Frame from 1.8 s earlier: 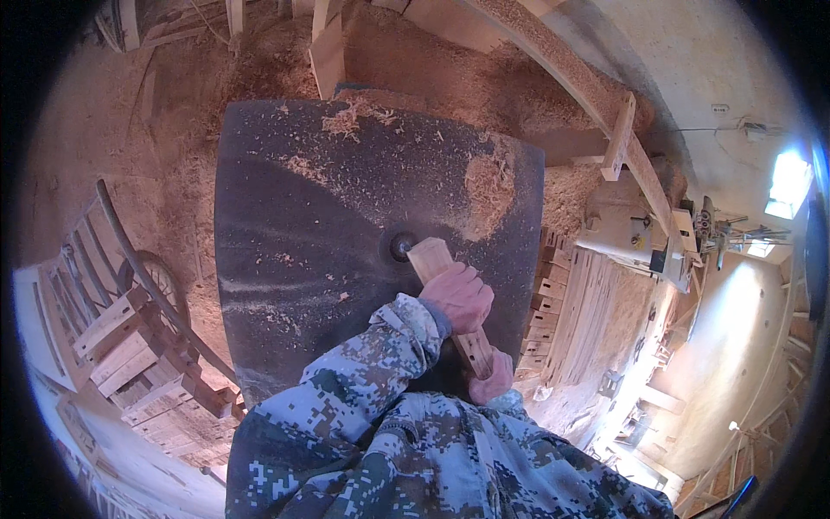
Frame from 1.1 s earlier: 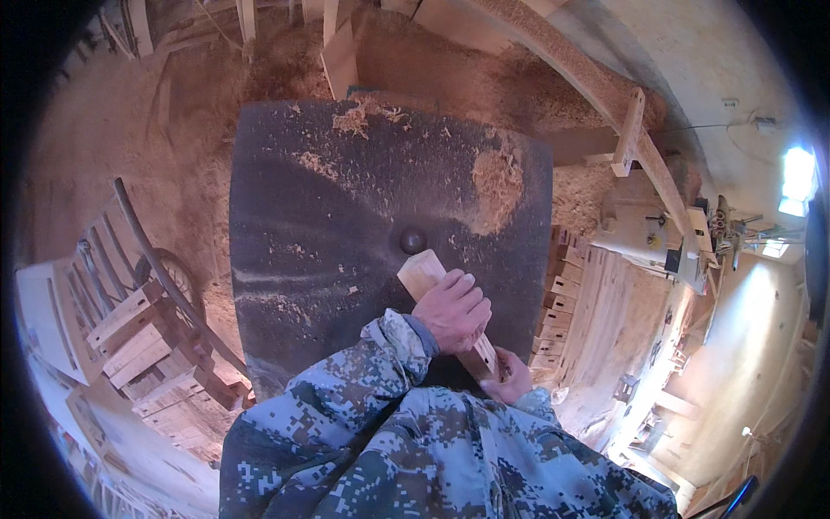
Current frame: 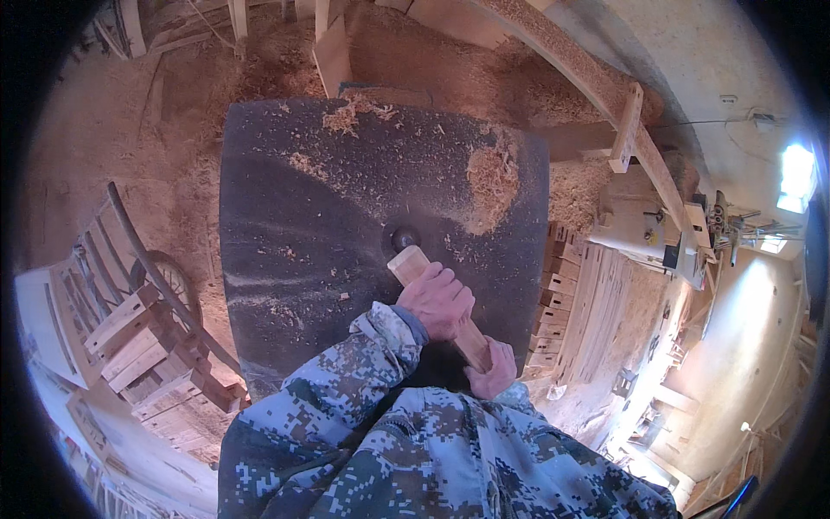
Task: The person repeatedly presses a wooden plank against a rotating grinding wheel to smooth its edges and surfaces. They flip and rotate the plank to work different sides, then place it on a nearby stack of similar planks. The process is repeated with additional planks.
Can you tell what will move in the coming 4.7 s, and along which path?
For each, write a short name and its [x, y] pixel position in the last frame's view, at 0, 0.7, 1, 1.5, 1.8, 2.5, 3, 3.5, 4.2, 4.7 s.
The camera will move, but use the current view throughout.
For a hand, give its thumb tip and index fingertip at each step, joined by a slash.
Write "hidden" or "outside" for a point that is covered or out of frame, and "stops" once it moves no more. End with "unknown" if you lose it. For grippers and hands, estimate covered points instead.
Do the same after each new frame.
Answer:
wooden plank with slots and a row of holes: [449, 314] [465, 297] [462, 300] [456, 312] [469, 295] [447, 307] [432, 311] [461, 344] [455, 332] [447, 333]
left hand: [466, 305]/[459, 305] [480, 291]/[474, 286] [478, 292]/[471, 290] [484, 305]/[478, 302] [481, 290]/[478, 284] [460, 299]/[457, 299] [371, 309]/[355, 278] [394, 298]/[368, 269] [372, 271]/[351, 242] [371, 269]/[352, 234]
right hand: [470, 370]/[486, 337] [480, 356]/[497, 328] [478, 357]/[495, 329] [477, 370]/[490, 334] [484, 353]/[501, 324] [475, 358]/[487, 328] [474, 365]/[485, 333] [516, 389]/[518, 372] [515, 379]/[521, 374] [508, 390]/[511, 382]

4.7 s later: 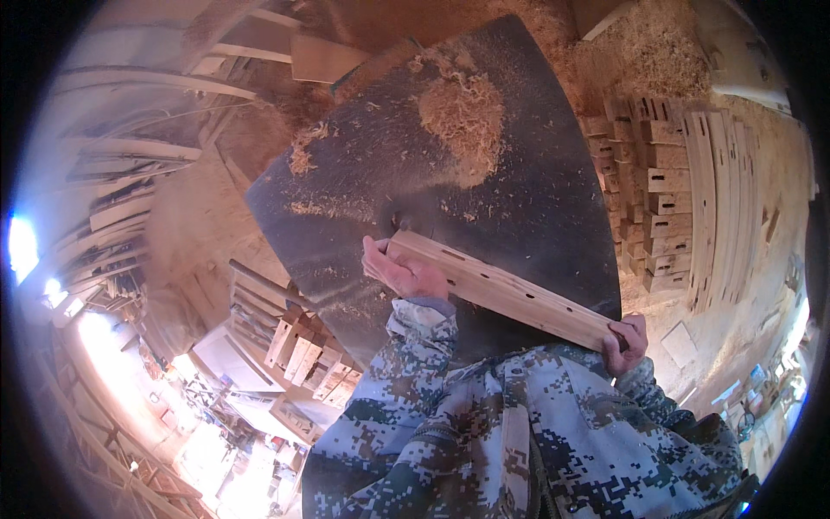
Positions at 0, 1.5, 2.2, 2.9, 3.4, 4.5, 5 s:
wooden plank with slots and a row of holes: [499, 291] [475, 277] [455, 272] [441, 268] [428, 267] [381, 276] [375, 285]
left hand: [398, 253]/[361, 237] [348, 251]/[323, 251] [345, 238]/[313, 249] [325, 234]/[292, 244] [301, 235]/[274, 241] [257, 267]/[245, 277] [262, 294]/[250, 299]
right hand: [607, 337]/[613, 325] [603, 306]/[611, 296] [593, 301]/[601, 291] [577, 297]/[584, 285] [567, 273]/[567, 254] [492, 241]/[479, 221] [469, 236]/[452, 208]

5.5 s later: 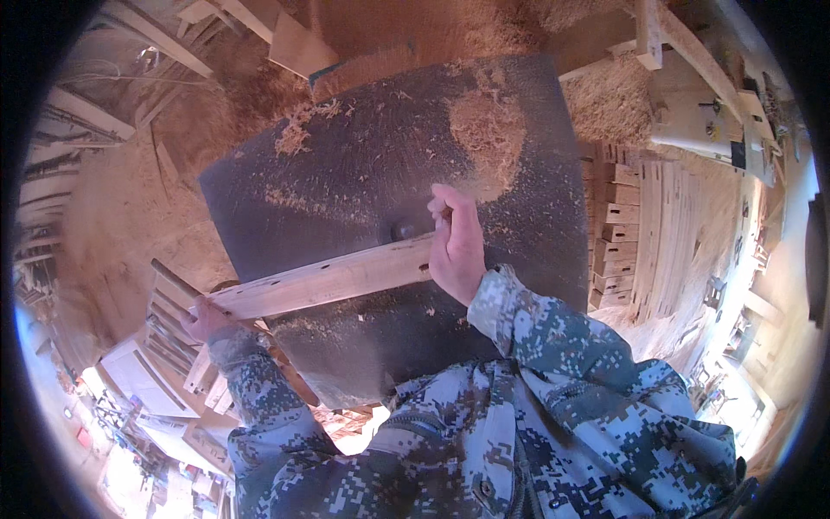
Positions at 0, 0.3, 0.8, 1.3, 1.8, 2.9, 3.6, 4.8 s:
wooden plank with slots and a row of holes: [327, 280] [350, 291] [368, 305] [411, 313] [509, 293] [599, 218] [589, 220] hidden
left hand: [198, 295]/[183, 304] [228, 336]/[218, 341] [248, 352]/[257, 349] [325, 383]/[341, 383] [436, 388]/[445, 370] [370, 371]/[368, 352] [343, 392]/[340, 377] [380, 379]/[370, 375]
right hand: [441, 225]/[435, 191] [487, 250]/[481, 231] [476, 278]/[476, 240] [430, 301]/[419, 277] [499, 331]/[485, 284] [590, 271]/[616, 241] [587, 274]/[611, 246] [626, 273]/[638, 253]

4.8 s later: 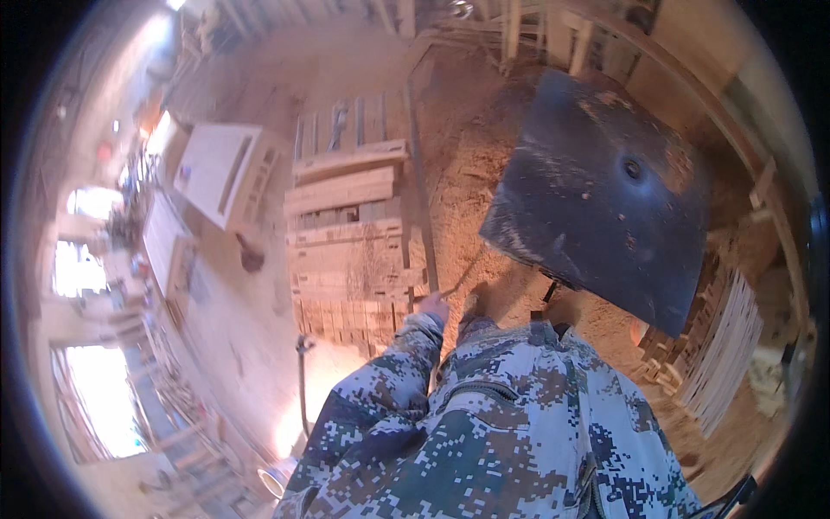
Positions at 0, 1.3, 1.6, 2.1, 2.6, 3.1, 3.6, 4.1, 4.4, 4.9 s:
wooden plank with end slots: [353, 293] [353, 293] [336, 315] [349, 206] [614, 225] [652, 237] [748, 334] [741, 290] [751, 227] [776, 180]
left hand: [444, 300]/[437, 293] [387, 338]/[401, 340] [379, 319]/[380, 319] [449, 264]/[443, 238] [517, 314]/[509, 288] [512, 329]/[502, 306] [482, 348]/[477, 330] [487, 323]/[480, 307] [515, 305]/[503, 288] [500, 219]/[497, 225]
right hand: [676, 380]/[692, 367] [646, 374]/[645, 350] [641, 370]/[641, 347] [482, 311]/[486, 253] [590, 322]/[616, 288] [583, 258]/[584, 217] [705, 340]/[725, 323] [680, 310]/[692, 280] [705, 259]/[711, 236] [714, 230]/[723, 212]

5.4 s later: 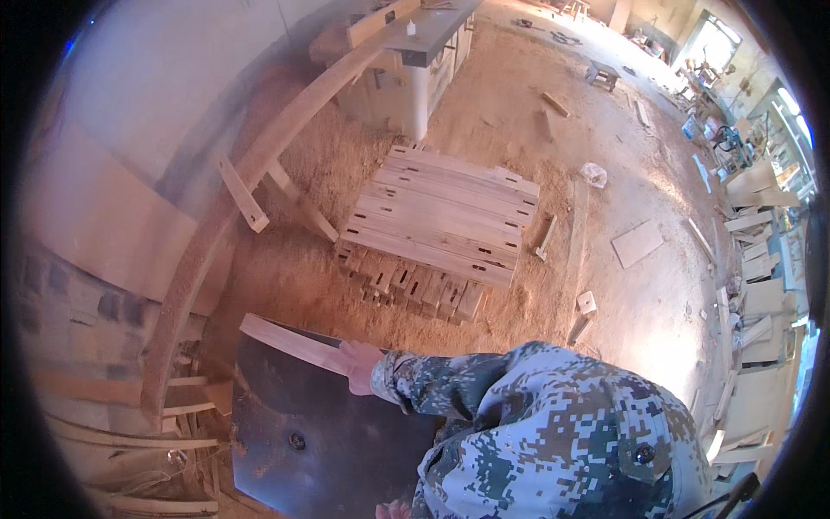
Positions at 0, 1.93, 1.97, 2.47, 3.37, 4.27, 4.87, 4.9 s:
wooden plank with end slots: [324, 357] [324, 396] [324, 394] [328, 361] [371, 403] [363, 413] [369, 426] [369, 425]
left hand: [390, 506]/[380, 499] [408, 493]/[392, 493] [408, 493]/[392, 493] [417, 478]/[404, 477] [367, 415]/[355, 405] [341, 418]/[339, 422] [348, 434]/[341, 433] [348, 435]/[340, 433]
right hand: [355, 381]/[325, 354] [376, 405]/[346, 379] [377, 409]/[343, 382] [373, 372]/[349, 343] [435, 390]/[408, 374] [428, 406]/[402, 390] [433, 412]/[405, 394] [434, 412]/[406, 392]

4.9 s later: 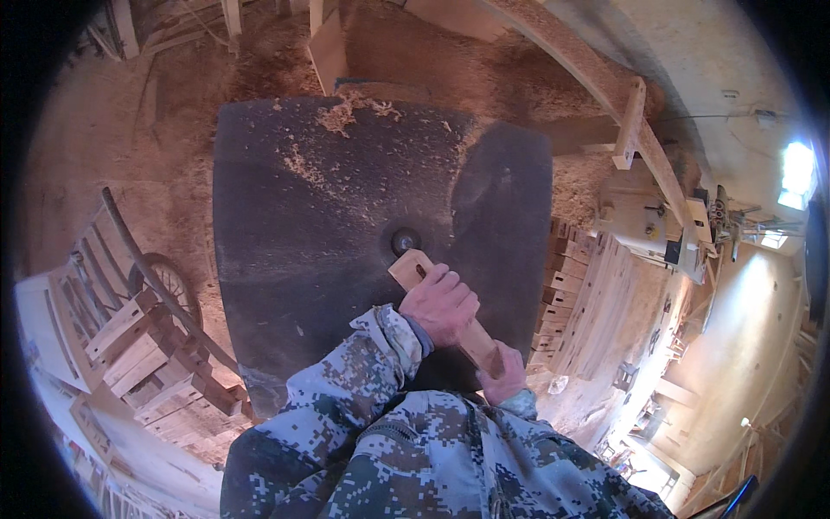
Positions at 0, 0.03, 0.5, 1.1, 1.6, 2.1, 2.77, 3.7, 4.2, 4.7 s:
wooden plank with end slots: [451, 315] [453, 315] [473, 297] [462, 303] [443, 318] [419, 344] [429, 313] [415, 283] [376, 267] [339, 275]
left hand: [468, 314]/[469, 306] [470, 316]/[473, 307] [488, 296]/[487, 288] [479, 302]/[475, 295] [458, 310]/[461, 302] [371, 273]/[370, 252] [346, 224]/[332, 212] [292, 183]/[276, 173] [188, 170]/[187, 168] [151, 222]/[154, 221]
right hand: [480, 373]/[496, 341] [482, 373]/[497, 340] [492, 358]/[511, 325] [486, 362]/[502, 329] [472, 371]/[487, 337] [500, 393]/[513, 370] [504, 383]/[519, 360] [502, 353]/[516, 329] [492, 294]/[500, 266] [476, 270]/[485, 233]

